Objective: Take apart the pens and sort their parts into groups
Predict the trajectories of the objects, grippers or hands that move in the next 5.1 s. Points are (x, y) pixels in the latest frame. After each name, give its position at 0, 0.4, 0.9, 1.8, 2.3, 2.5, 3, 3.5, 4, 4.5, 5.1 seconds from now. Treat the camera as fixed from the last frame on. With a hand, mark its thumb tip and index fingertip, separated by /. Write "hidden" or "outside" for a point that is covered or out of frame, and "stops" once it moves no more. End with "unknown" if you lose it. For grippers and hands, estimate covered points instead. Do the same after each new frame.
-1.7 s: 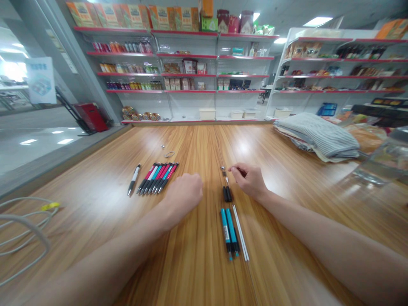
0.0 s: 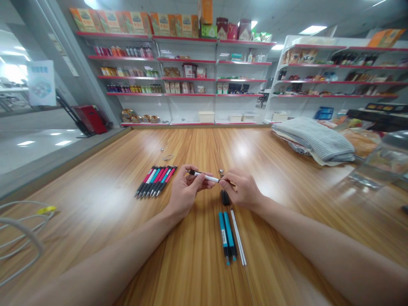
white pen barrel: (205, 177) (207, 177) (200, 181) (197, 184) (197, 184) (198, 185) (198, 187) (198, 187) (193, 187) (191, 187) (188, 187)
black rubber pen grip: hidden hidden (216, 181) (215, 183) (215, 185) (216, 185) (216, 186) (217, 186) (213, 183) (210, 180) (207, 181)
silver metal pen tip: hidden hidden hidden hidden hidden hidden hidden hidden (228, 177) (231, 162) (228, 165)
left hand: (204, 174)/(198, 172) (210, 182)/(209, 175) (210, 185)/(213, 183) (210, 186)/(211, 188) (214, 188)/(212, 189) (217, 189)/(215, 186) (218, 191)/(216, 187) (217, 191)/(215, 188) (209, 185)/(208, 188) (205, 182)/(205, 185) (203, 182)/(202, 186)
right hand: (222, 183)/(223, 186) (222, 181)/(223, 184) (224, 181)/(226, 188) (222, 182)/(232, 192) (222, 183)/(232, 192) (223, 183)/(232, 192) (223, 184)/(232, 192) (223, 184)/(231, 192) (228, 175)/(231, 184) (233, 161)/(232, 162) (230, 165)/(230, 165)

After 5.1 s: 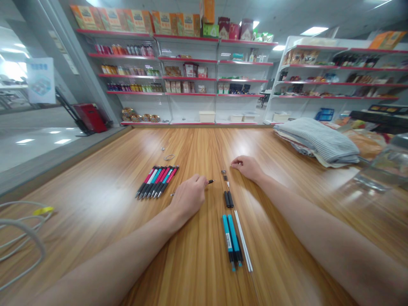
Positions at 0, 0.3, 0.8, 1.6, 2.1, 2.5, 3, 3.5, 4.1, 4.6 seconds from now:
white pen barrel: (191, 189) (193, 187) (192, 186) (191, 187) (191, 187) (191, 186) (191, 187) (191, 187) (208, 189) (209, 189)
black rubber pen grip: (210, 182) (212, 180) (211, 180) (211, 181) (211, 180) (211, 180) (211, 180) (210, 180) (218, 186) (225, 191)
silver metal pen tip: (231, 166) (223, 163) (222, 167) (221, 169) (222, 169) (222, 169) (223, 170) (223, 169) hidden hidden
left hand: (206, 183)/(205, 187) (208, 182)/(207, 187) (208, 181)/(206, 186) (207, 181)/(205, 186) (207, 181)/(205, 186) (208, 181)/(206, 186) (208, 181)/(206, 186) (207, 181)/(205, 186) (221, 194)/(229, 190) (221, 193)/(220, 196)
right hand: (233, 165)/(233, 165) (226, 162)/(225, 162) (222, 166)/(221, 166) (222, 168)/(222, 168) (222, 168)/(222, 169) (223, 168)/(222, 169) (223, 168)/(223, 169) (224, 167)/(225, 168) (236, 187)/(240, 199) (231, 189)/(239, 200)

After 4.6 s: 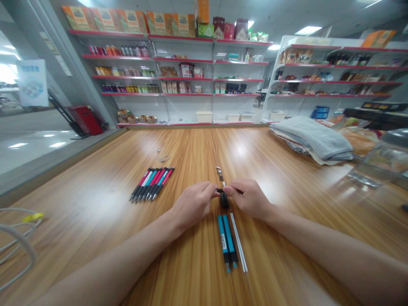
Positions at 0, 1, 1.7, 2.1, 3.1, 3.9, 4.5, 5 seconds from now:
white pen barrel: (204, 190) (203, 191) (203, 191) (200, 192) (197, 199) (200, 204) stops
black rubber pen grip: (220, 191) (221, 191) (220, 191) (227, 185) (238, 187) (233, 199) stops
white ink refill: hidden hidden hidden (217, 189) (218, 197) (224, 206) (226, 207) (226, 208)
left hand: (216, 193)/(216, 197) (218, 196)/(218, 194) (217, 196)/(216, 194) (216, 192)/(211, 196) (215, 199)/(204, 206) (217, 208)/(210, 211) (218, 210)/(210, 213) (219, 210)/(213, 212)
right hand: (226, 189)/(235, 200) (228, 191)/(226, 189) (228, 192)/(223, 182) (233, 189)/(227, 185) (239, 186)/(242, 186) (232, 188)/(240, 198) stops

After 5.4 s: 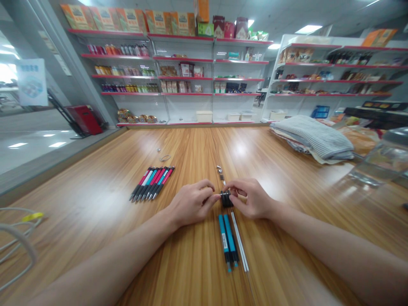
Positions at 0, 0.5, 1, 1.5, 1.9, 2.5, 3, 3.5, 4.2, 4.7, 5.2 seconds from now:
white pen barrel: (200, 196) (200, 194) (193, 190) (193, 190) (192, 190) (193, 190) (193, 190) (192, 190) (194, 191) hidden hidden
white ink refill: (222, 194) (221, 190) (211, 182) (212, 182) (211, 183) (212, 183) (212, 183) (211, 183) (215, 183) (244, 203) (247, 214)
left hand: (217, 199)/(214, 201) (215, 193)/(211, 198) (208, 185)/(206, 191) (209, 186)/(206, 191) (209, 186)/(206, 190) (209, 186)/(206, 191) (209, 186)/(206, 190) (209, 185)/(206, 190) (210, 187)/(206, 193) (207, 185)/(202, 193) (207, 185)/(201, 193)
right hand: (231, 198)/(227, 193) (230, 190)/(229, 191) (230, 171)/(226, 173) (232, 175)/(227, 174) (230, 174)/(225, 172) (229, 175)/(225, 175) (228, 176)/(224, 175) (227, 175)/(225, 175) (223, 178)/(223, 180) (250, 190)/(252, 190) (249, 200)/(245, 192)

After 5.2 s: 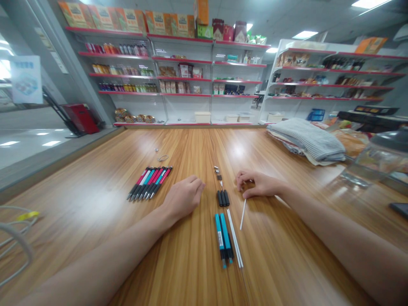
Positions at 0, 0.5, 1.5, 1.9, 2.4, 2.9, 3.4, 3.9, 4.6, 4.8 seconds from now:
white ink refill: (243, 213) (241, 235) (239, 237) stops
right hand: (245, 200)/(241, 192) (237, 205)/(242, 200) (236, 219)/(250, 216) (236, 221)/(251, 216) (237, 225)/(252, 218) (233, 223)/(252, 219) stops

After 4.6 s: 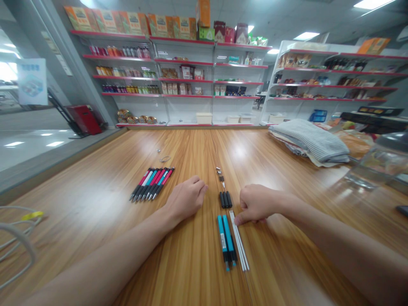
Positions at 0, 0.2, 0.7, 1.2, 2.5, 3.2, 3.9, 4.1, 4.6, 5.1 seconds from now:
black pen clicker cap: hidden hidden hidden hidden hidden hidden (230, 187) (236, 181) (235, 181) (247, 175)
left hand: (206, 187)/(201, 194) (206, 187)/(202, 194) (206, 187)/(202, 194) (207, 187)/(201, 194) (203, 181)/(203, 188) (199, 174)/(204, 172) (212, 185)/(216, 183) (214, 189)/(217, 188) (215, 193)/(216, 197) (216, 190)/(214, 198)
right hand: (235, 225)/(255, 222) (236, 225)/(256, 222) (239, 228)/(257, 221) (236, 224)/(257, 221) (235, 204)/(250, 212) (236, 183)/(239, 193) (230, 192)/(226, 185) (233, 186)/(231, 181) (229, 187)/(228, 179) (241, 178)/(238, 176)

